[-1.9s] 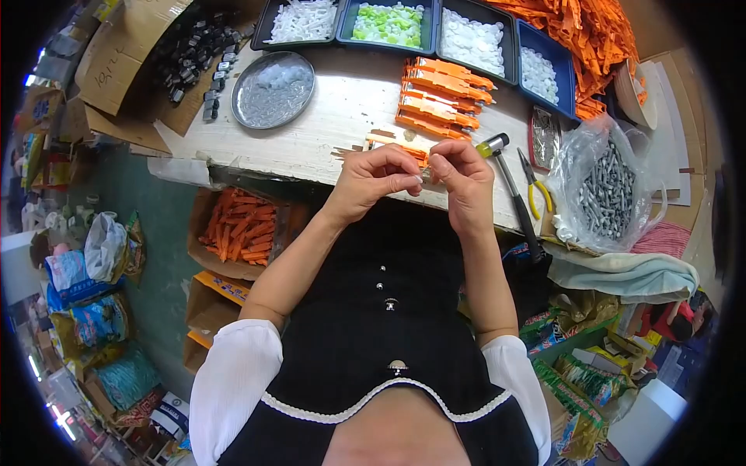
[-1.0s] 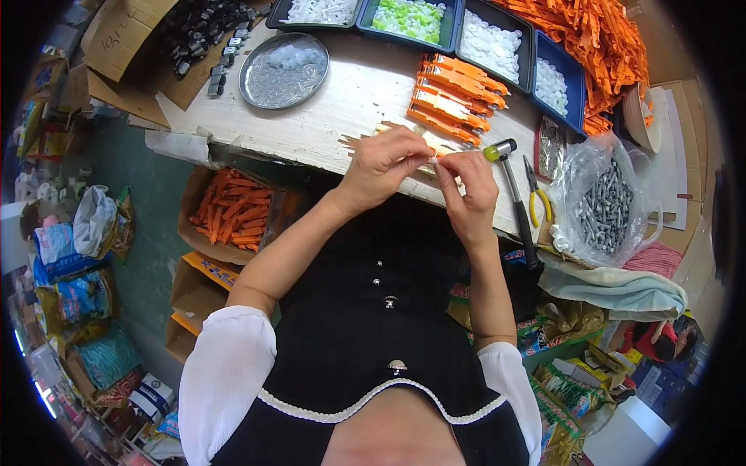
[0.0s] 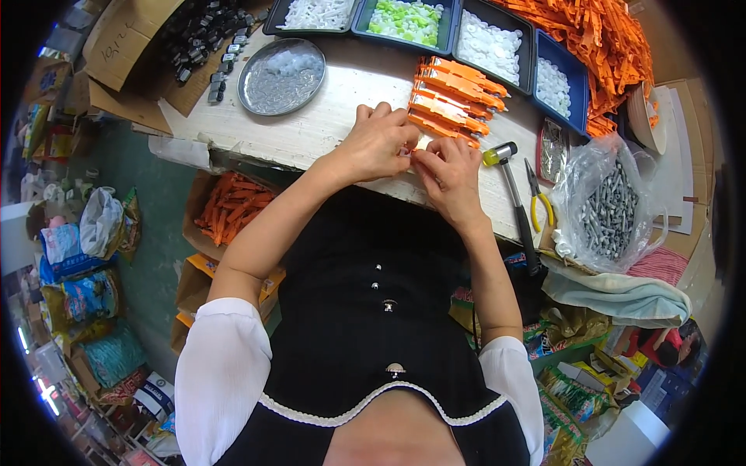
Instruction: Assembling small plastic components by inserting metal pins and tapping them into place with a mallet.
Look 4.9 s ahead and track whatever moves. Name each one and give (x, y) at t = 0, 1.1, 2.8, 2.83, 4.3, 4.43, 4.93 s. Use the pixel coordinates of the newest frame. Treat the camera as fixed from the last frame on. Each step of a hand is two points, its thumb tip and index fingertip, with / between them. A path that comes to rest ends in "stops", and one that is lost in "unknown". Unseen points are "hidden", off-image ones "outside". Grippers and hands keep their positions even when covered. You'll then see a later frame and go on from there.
small white plastic gear: hidden hidden (431, 167) (431, 167) (416, 157) hidden hidden
left hand: (405, 160)/(407, 148) (541, 88)/(547, 90) (421, 170)/(430, 163) (420, 169)/(428, 162) (408, 162)/(409, 154) (414, 162)/(414, 153) (416, 166)/(419, 158)
right hand: (419, 165)/(418, 156) (544, 161)/(545, 158) (445, 168)/(439, 156) (446, 168)/(442, 156) (434, 162)/(434, 158) (494, 157)/(495, 151) (598, 210)/(605, 208)

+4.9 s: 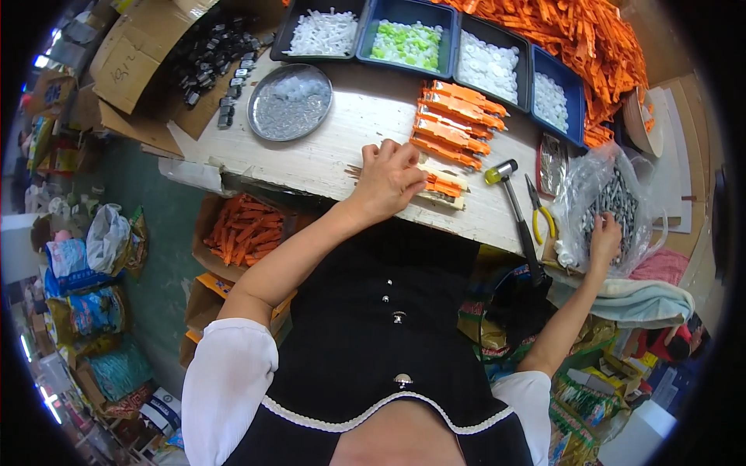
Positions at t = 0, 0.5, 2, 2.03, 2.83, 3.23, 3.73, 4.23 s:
white plastic pin: hidden hidden (322, 103) (340, 111) (418, 157) (417, 174) (429, 172) (428, 178)
grey cylindrical pin: hidden hidden (543, 186) (521, 182) (436, 167) (422, 182) (453, 183) (449, 188)
left hand: (421, 187)/(424, 179) (347, 39)/(347, 32) (319, 106)/(321, 97) (332, 111)/(335, 104) (409, 159)/(414, 152) (415, 166)/(418, 165) (418, 163)/(419, 158) (421, 184)/(421, 172)
right hand: (598, 217)/(605, 215) (595, 205)/(599, 206) (553, 198)/(557, 184) (526, 192)/(529, 177) (436, 176)/(441, 164) (432, 186)/(430, 175) (465, 193)/(466, 180) (463, 195)/(463, 186)

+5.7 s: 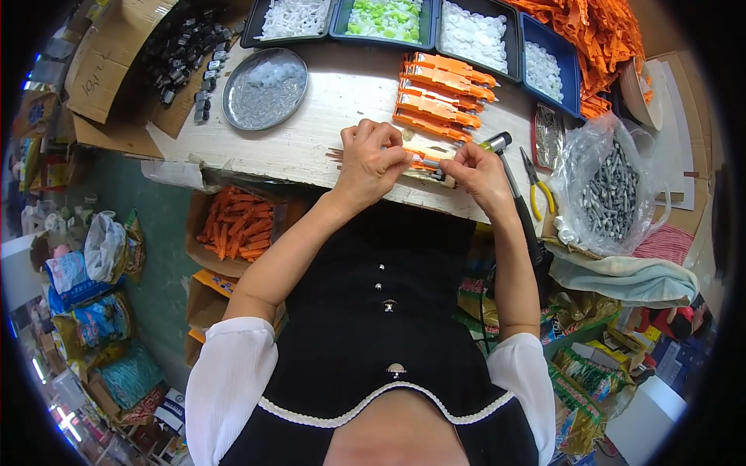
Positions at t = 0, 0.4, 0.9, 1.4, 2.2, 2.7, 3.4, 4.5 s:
orange plastic shell piece: hidden hidden hidden hidden (586, 112) (556, 59) hidden hidden
right hand: (442, 164)/(457, 172) (441, 163)/(457, 169) (441, 161)/(455, 169) (576, 90)/(578, 92) (593, 133)/(590, 105) (562, 79)/(568, 58) (528, 29)/(544, 10) (550, 72)/(550, 73)

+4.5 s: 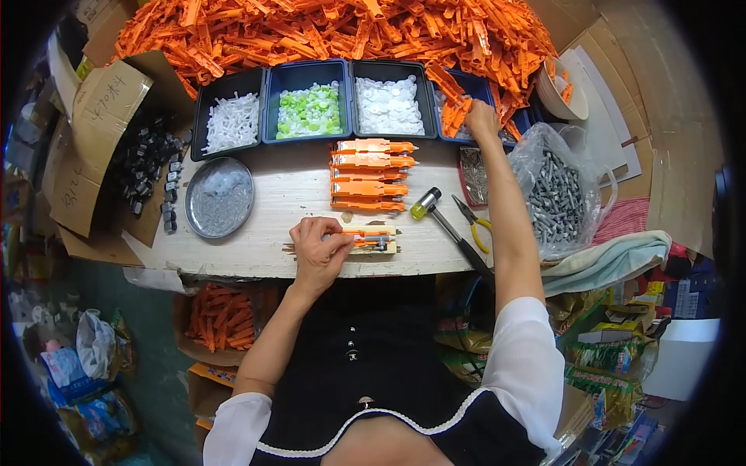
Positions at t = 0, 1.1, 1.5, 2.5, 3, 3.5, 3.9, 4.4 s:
mallet with yellow and black head: (450, 231) (450, 231) (450, 231) (450, 231) (450, 231) (452, 233) (423, 261) (414, 254)
orange plastic cover shell: (457, 116) (453, 118) (475, 93) (343, 225) (351, 228) (361, 225) stops
left hand: (352, 244)/(351, 240) (351, 242)/(349, 240) (352, 241)/(350, 237) (324, 245)/(319, 220) (322, 244)/(337, 228) (315, 246)/(351, 235) stops
right hand: (469, 109)/(470, 109) (468, 128)/(456, 115) (470, 105)/(477, 93) (341, 244)/(335, 226) (367, 231)/(367, 210) (444, 225)/(447, 214) (415, 247)/(414, 238) (399, 242)/(408, 241)

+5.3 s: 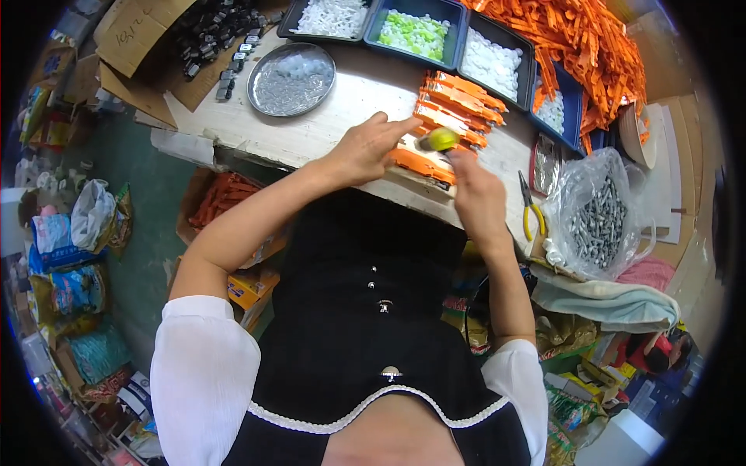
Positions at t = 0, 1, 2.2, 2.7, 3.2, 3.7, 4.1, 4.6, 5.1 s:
mallet with yellow and black head: (469, 181) (452, 163) (508, 195) stops
orange plastic lower shell: (420, 169) (420, 169) (472, 91) stops
orange plastic cover shell: (420, 164) (420, 164) (471, 90) stops
orange plastic lower shell: hidden hidden hidden hidden hidden hidden outside outside (430, 166)
left hand: (389, 155)/(420, 122) (414, 210)/(427, 194) (449, 123)/(465, 116) (254, 116)/(258, 106) (224, 123)/(221, 113) (231, 120)/(231, 110) (233, 125)/(234, 116) (233, 124)/(233, 117) (233, 114)/(234, 106)
right hand: (453, 165)/(450, 161) (426, 146)/(433, 147) (528, 113)/(530, 114) (571, 56)/(567, 52) outside outside outside (530, 3)/outside (441, 188)/(445, 176)

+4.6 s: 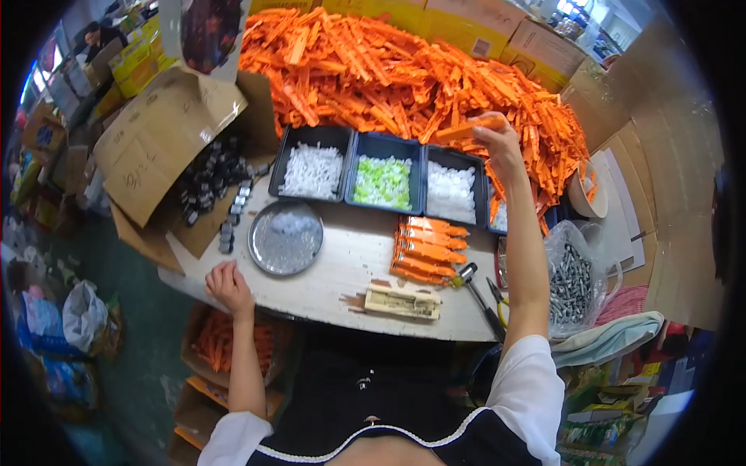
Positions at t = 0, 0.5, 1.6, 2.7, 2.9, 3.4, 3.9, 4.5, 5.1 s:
orange plastic lower shell: (470, 128) (414, 300) (400, 294) (404, 299) stops
small black and grey gearbox: (225, 247) (225, 247) (227, 241) (264, 262) (366, 287) (374, 283) stops
left hand: (235, 269)/(234, 262) (233, 260)/(234, 252) (234, 241)/(228, 235) (267, 270)/(263, 256) (366, 291)/(373, 278) (380, 290)/(378, 282) (378, 284)/(375, 284) (390, 207)/(381, 202) (380, 172)/(382, 169)
right hand: (478, 127)/(481, 117) (424, 312)/(425, 303) (380, 314)/(378, 281) (417, 292)/(417, 281) (421, 296)/(420, 288) (424, 293)/(424, 289) (428, 283)/(428, 279) (505, 264)/(508, 260) (509, 258)/(508, 258)

